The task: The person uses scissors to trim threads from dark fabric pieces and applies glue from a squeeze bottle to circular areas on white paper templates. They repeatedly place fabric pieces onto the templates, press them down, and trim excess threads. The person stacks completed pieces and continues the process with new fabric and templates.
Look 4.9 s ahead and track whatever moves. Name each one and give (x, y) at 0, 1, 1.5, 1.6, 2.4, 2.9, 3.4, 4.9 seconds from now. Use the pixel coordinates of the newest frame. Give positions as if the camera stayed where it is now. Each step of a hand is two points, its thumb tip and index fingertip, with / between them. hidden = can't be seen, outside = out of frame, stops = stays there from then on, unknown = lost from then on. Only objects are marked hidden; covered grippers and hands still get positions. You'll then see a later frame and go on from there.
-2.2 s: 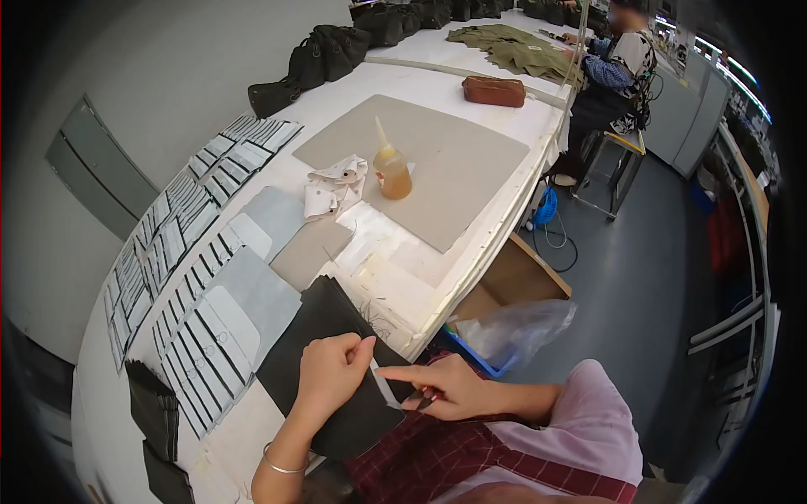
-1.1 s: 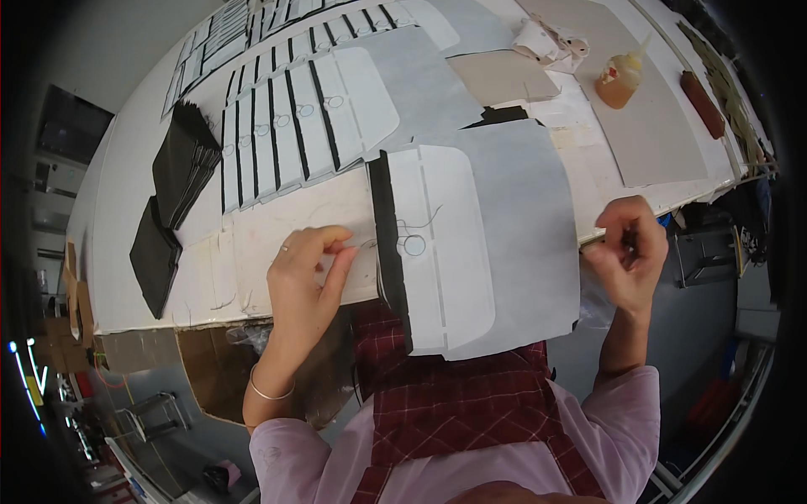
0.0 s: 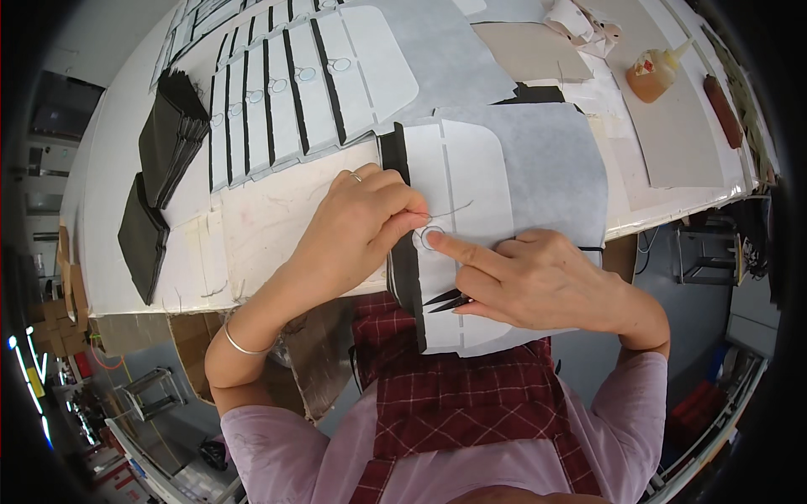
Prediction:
red-handled thread snips: (451, 300) (452, 302) (451, 303) (452, 303) (451, 303) (454, 301) (489, 243) (451, 190)
left hand: (416, 223)/(411, 216) (411, 232)/(410, 225) (408, 226)/(407, 220) (412, 228)/(409, 220) (368, 163)/(364, 156) (397, 209)/(392, 203) (389, 230)/(388, 214) (404, 197)/(402, 201)
right hand: (468, 310)/(491, 282) (469, 308)/(489, 280) (469, 308)/(486, 277) (469, 309)/(486, 277) (468, 311)/(485, 278) (469, 309)/(486, 278) (479, 269)/(494, 236) (443, 211)/(486, 191)

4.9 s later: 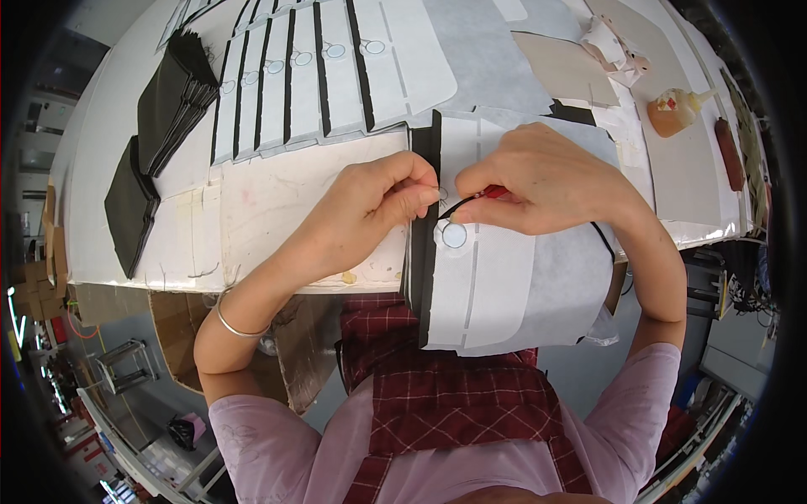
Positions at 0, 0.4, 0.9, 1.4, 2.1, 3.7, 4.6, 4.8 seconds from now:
red-handled thread snips: (479, 197) (632, 208) (633, 297) (719, 253) hidden (556, 64) (621, 232) (624, 227)
dark fabric panel with white and grey backing: (520, 242) (520, 242) (538, 252) (606, 227) outside (465, 52) stops
left hand: (430, 197)/(425, 200) (241, 345)/(232, 333) (463, 328)/(443, 356) (514, 274)/(479, 312) outside (427, 143)/(399, 79) (594, 190)/(579, 188) (594, 207)/(584, 194)
right hand: (469, 218)/(513, 203) (601, 231)/(630, 211) (597, 289)/(627, 296) (688, 218)/(717, 242) outside (539, 91)/(565, 79) (614, 240)/(622, 233) (619, 236)/(624, 232)

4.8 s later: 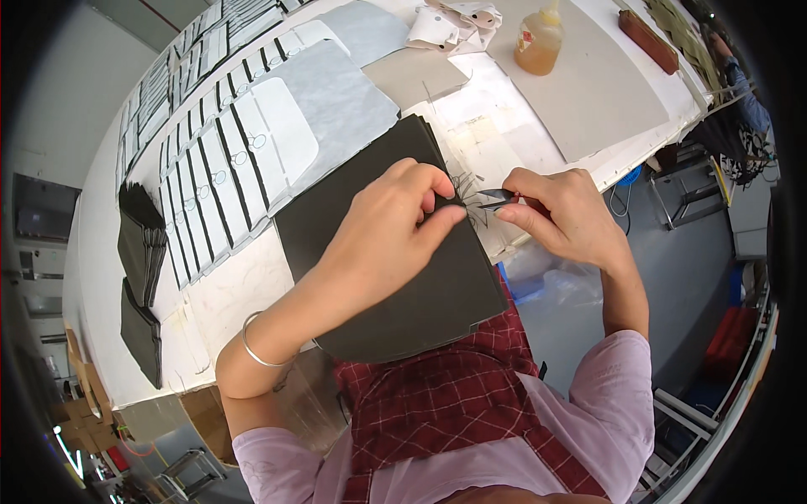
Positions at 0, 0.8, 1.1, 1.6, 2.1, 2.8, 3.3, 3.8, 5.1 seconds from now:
red-handled thread snips: (507, 199) (476, 206) (473, 206) (526, 277) (516, 305) (519, 239) (493, 269) (461, 304) (373, 345)
dark fabric panel with white and grey backing: (401, 271) (401, 271) (401, 271) (401, 271) (401, 271) (373, 245) (415, 239) (396, 262) (396, 262)
left hand: (450, 203)/(438, 196) (451, 200)/(440, 201) (449, 198)/(438, 200) (269, 374)/(258, 369) (271, 338)/(265, 344) (452, 216)/(424, 248) (267, 251)/(294, 276) (302, 302)/(290, 292) (315, 282)/(307, 275)
right hand: (498, 213)/(516, 202) (470, 221)/(488, 206) (468, 219)/(489, 206) (495, 297)/(503, 268) (492, 302)/(509, 299) (468, 256)/(517, 251) (514, 221)/(542, 226) (441, 306)/(464, 289) (388, 319)/(391, 313)

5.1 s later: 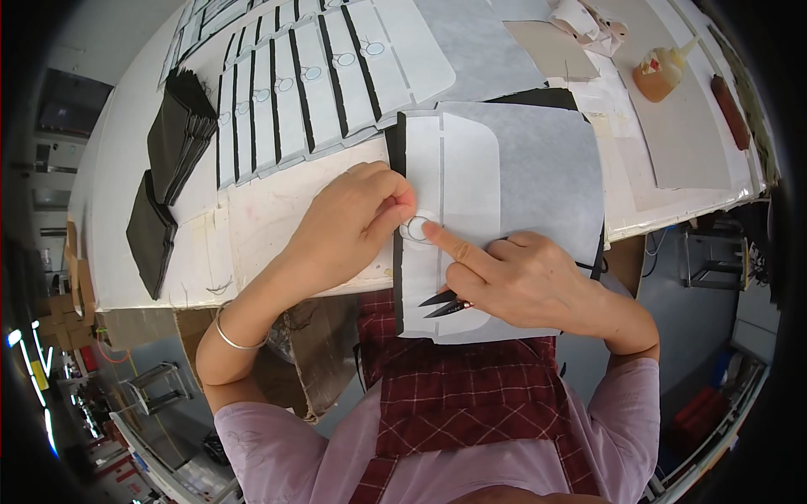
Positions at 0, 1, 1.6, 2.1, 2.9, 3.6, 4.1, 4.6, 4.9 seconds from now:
red-handled thread snips: (450, 302) (450, 304) (450, 304) (451, 305) (452, 305) (444, 186) (444, 184) (444, 182) (481, 152)
left hand: (406, 216)/(400, 206) (410, 212)/(403, 204) (405, 212)/(398, 206) (412, 212)/(403, 202) (367, 228)/(358, 227) (396, 198)/(388, 195) (396, 197)/(390, 196) (394, 191)/(389, 190) (261, 311)/(258, 302)
right hand: (474, 278)/(481, 272) (470, 280)/(479, 274) (470, 280)/(484, 276) (471, 282)/(480, 274) (473, 282)/(482, 276) (443, 208)/(490, 184) (433, 207)/(481, 186) (433, 205)/(484, 183) (470, 176)/(509, 159)

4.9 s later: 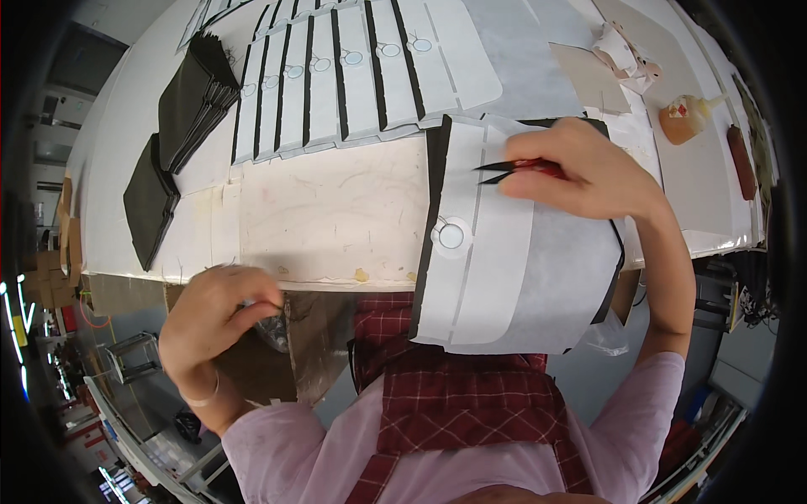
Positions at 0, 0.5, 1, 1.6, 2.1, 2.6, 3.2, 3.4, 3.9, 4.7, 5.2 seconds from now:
red-handled thread snips: (520, 169) (628, 311) (631, 187) (597, 60) (665, 153) (645, 235) (619, 235) (616, 229) (639, 242) (615, 253) (627, 248)
dark fabric panel with white and grey backing: (526, 239) (528, 241) (694, 93) (516, 54) (524, 64) stops
dark fabric panel with white and grey backing: hidden hidden (527, 236) (527, 236) (527, 236) (527, 236) (527, 236) (527, 236) (527, 236) (501, 221) (488, 243)
left hand: (265, 300)/(263, 291) (436, 325)/(409, 349) unknown
right hand: (507, 191)/(543, 180) (596, 300)/(628, 308) (688, 223)/(689, 198) (568, 74)/(605, 77) (657, 163)/(663, 177) (635, 240)/(640, 234) (617, 247)/(622, 242) (613, 237)/(620, 236) (623, 256)/(626, 240) (578, 272)/(604, 247) (598, 238)/(617, 233)

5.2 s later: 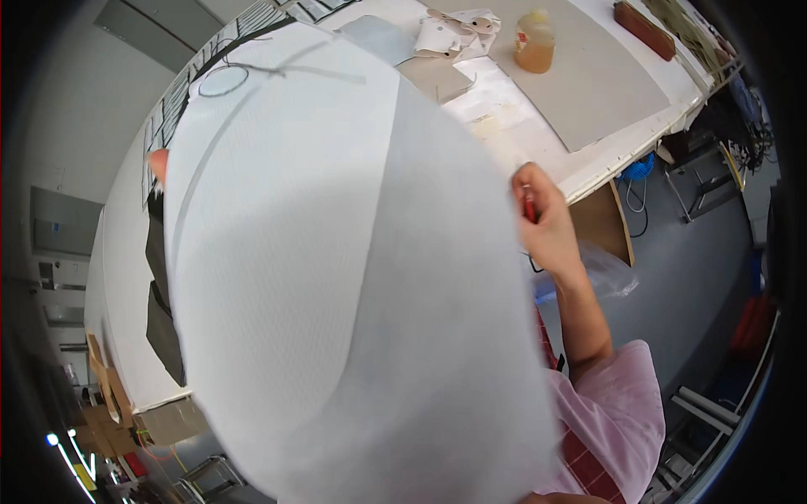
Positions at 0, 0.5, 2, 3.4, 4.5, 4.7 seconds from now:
red-handled thread snips: (528, 204) (500, 250) (401, 316) (401, 317) (393, 231) (381, 222)
dark fabric panel with white and grey backing: (359, 271) (430, 242) stops
left hand: (219, 158)/(261, 144) (339, 279)/(335, 265) (326, 254)/(329, 245) (362, 253)/(355, 249) (351, 251)/(341, 244) (354, 248)/(345, 241)
right hand: (491, 213)/(512, 197) (472, 279)/(495, 244) (417, 316)/(432, 296) (419, 320)/(433, 296) (391, 252)/(423, 227) (382, 239)/(411, 212)

